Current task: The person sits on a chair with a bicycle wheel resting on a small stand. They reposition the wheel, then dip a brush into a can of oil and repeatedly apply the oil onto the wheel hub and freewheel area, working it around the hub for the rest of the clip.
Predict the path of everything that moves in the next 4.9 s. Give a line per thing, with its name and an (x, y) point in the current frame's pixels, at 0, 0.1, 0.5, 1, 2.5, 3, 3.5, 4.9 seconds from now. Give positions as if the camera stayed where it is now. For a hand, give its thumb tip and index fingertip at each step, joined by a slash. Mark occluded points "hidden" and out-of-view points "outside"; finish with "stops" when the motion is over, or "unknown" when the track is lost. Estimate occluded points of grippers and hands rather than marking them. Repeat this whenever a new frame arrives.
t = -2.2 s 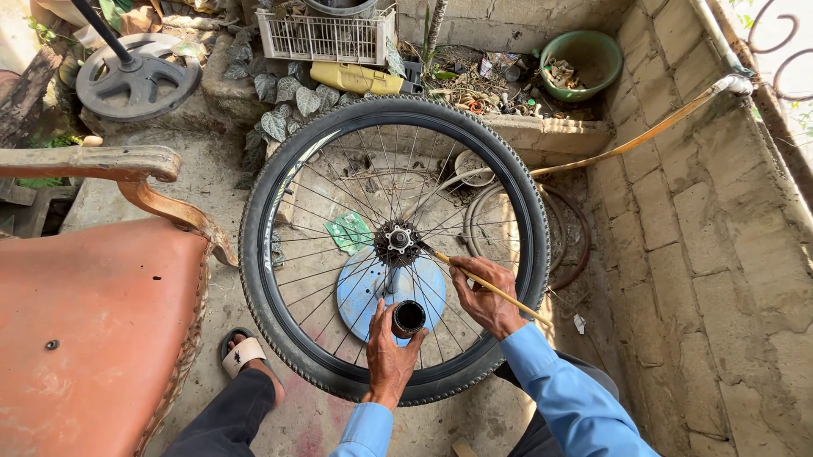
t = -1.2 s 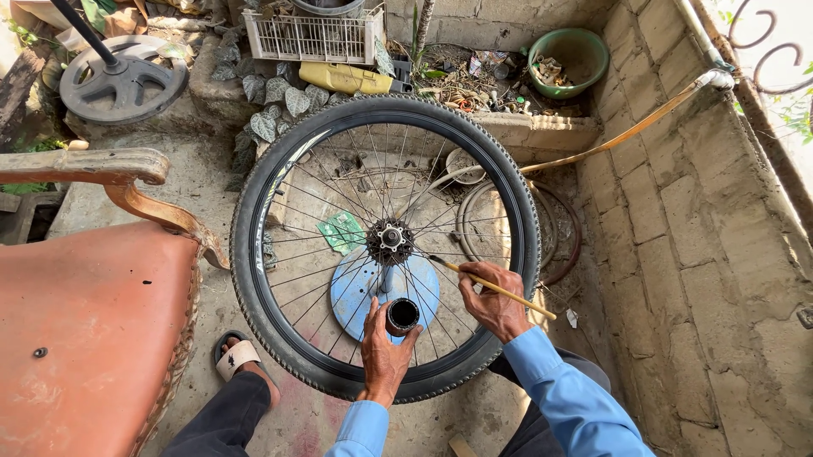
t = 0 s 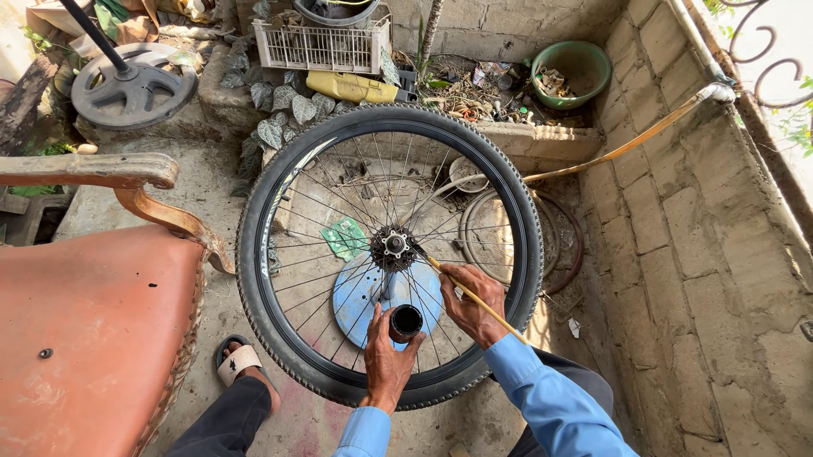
long wooden-handled paintbrush: (474, 297) (469, 293) (485, 284) (488, 283) (476, 279) (475, 275) (484, 274) (496, 278)
left hand: (441, 312)/(397, 277) (442, 313)/(399, 278) (441, 314)/(399, 279) (442, 314)/(398, 278) (444, 314)/(402, 278) (440, 315)/(401, 279) (443, 316)/(402, 279) (453, 321)/(416, 283)
right hand: (436, 267)/(436, 257) (436, 266)/(437, 256) (447, 254)/(446, 244) (455, 253)/(454, 243) (434, 257)/(431, 247) (436, 252)/(434, 242) (446, 248)/(444, 239) (462, 249)/(461, 239)

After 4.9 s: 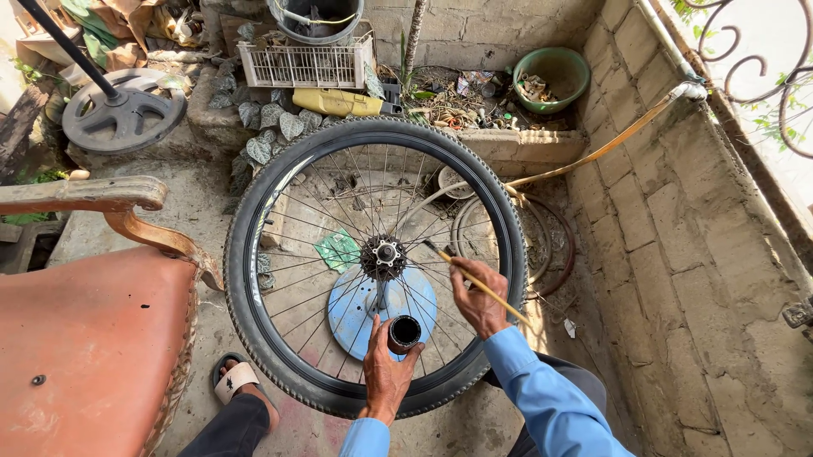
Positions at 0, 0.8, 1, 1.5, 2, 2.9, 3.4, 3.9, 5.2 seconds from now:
long wooden-handled paintbrush: (478, 282) (478, 289) (472, 301) (457, 309) (461, 310) (451, 320) (444, 328) (439, 339) (443, 340)
small open can of dark oil: (404, 334) (396, 337) (388, 338) (391, 342) (397, 346) (399, 348) stops
left hand: (437, 326)/(399, 291) (430, 329)/(386, 291) (425, 330)/(382, 294) (427, 333)/(383, 299) (432, 337)/(389, 302) (435, 340)/(393, 304) (435, 340)/(394, 302) (429, 344)/(396, 307) (431, 344)/(394, 309)
right hand: (443, 255)/(443, 246) (443, 259)/(443, 248) (436, 274)/(435, 263) (424, 288)/(423, 277) (428, 284)/(426, 273) (414, 294)/(414, 283) (406, 299)/(408, 286) (403, 299)/(408, 283) (408, 301)/(412, 288)

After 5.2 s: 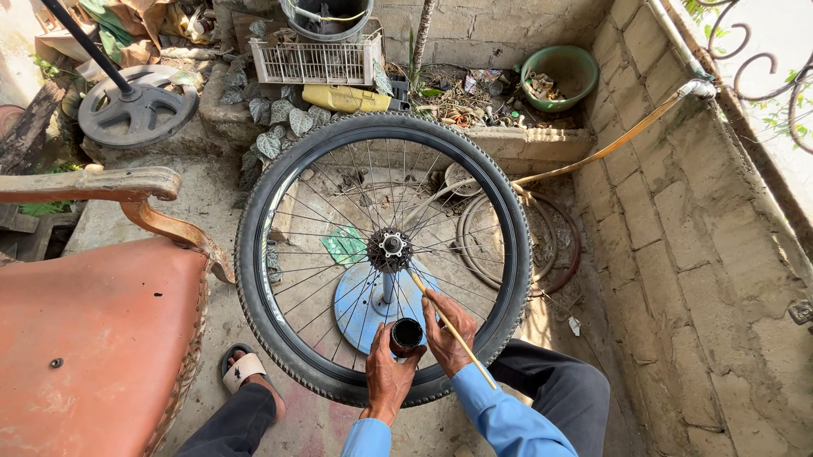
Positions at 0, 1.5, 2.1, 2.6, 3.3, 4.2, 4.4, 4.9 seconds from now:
long wooden-handled paintbrush: (450, 325) (445, 312) (432, 307) (443, 308) (423, 311) (465, 301) (461, 305) (501, 337)
right hand: (416, 287)/(420, 275) (416, 284)/(415, 274) (406, 285)/(405, 277) (408, 281)/(409, 272) (400, 286)/(399, 278) (432, 279)/(434, 270) (431, 282)/(432, 271) (458, 324)/(453, 319)

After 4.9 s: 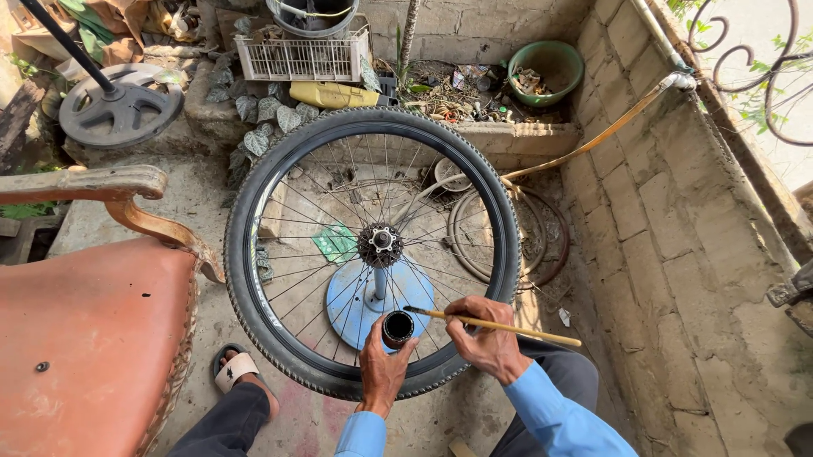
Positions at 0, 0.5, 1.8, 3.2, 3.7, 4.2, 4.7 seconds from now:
long wooden-handled paintbrush: (492, 325) (464, 344) (493, 326) (458, 282) (455, 276) (460, 276) (474, 285)
right hand: (449, 314)/(445, 309) (434, 337)/(430, 330) (452, 304)/(448, 294) (424, 257)/(423, 248) (422, 255)/(420, 246) (427, 251)/(426, 244) (440, 260)/(437, 252)

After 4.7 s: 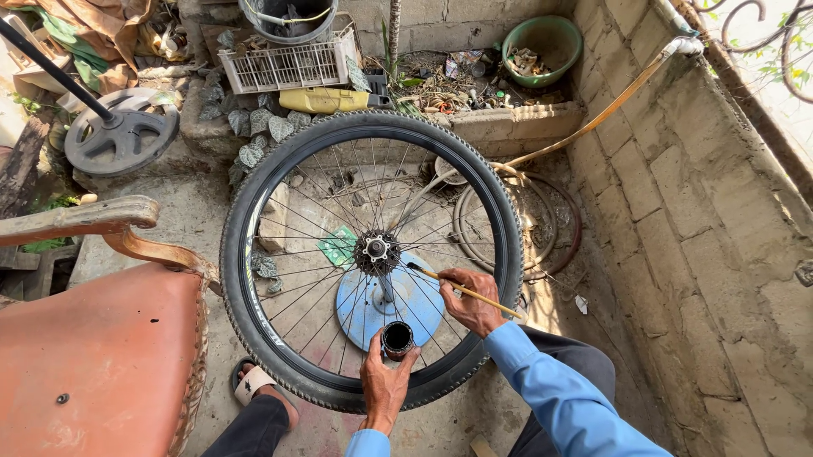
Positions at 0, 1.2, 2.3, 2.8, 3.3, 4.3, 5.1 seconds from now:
long wooden-handled paintbrush: (467, 291) (469, 289) (450, 276) (468, 285) (434, 317) (424, 308) (424, 308)
right hand: (429, 268)/(427, 259) (435, 270)/(432, 261) (409, 259)/(405, 251) (434, 262)/(429, 257) (399, 291)/(397, 274) (392, 280)/(392, 270) (392, 281)/(392, 269)

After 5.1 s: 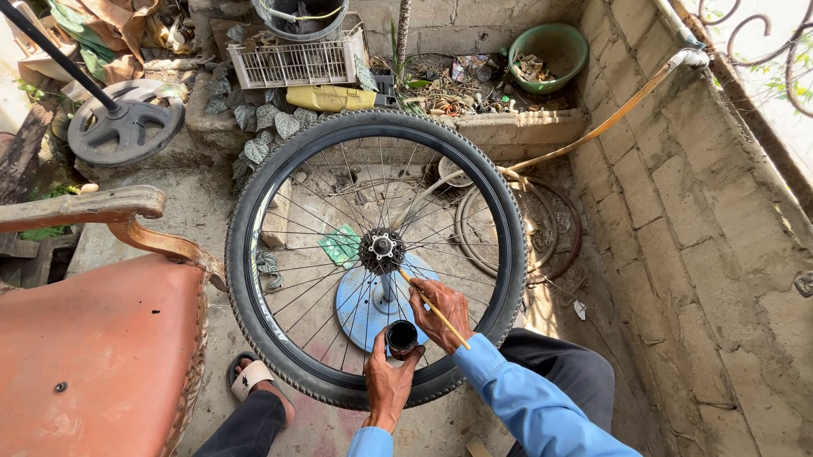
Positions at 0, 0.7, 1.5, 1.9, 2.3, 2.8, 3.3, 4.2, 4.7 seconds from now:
right hand: (400, 278)/(401, 266) (403, 284)/(403, 273) (398, 284)/(396, 271) (398, 283)/(397, 272) (403, 283)/(404, 271) (404, 288)/(406, 275) (409, 293)/(412, 282) (398, 285)/(398, 274) (408, 292)/(408, 282)

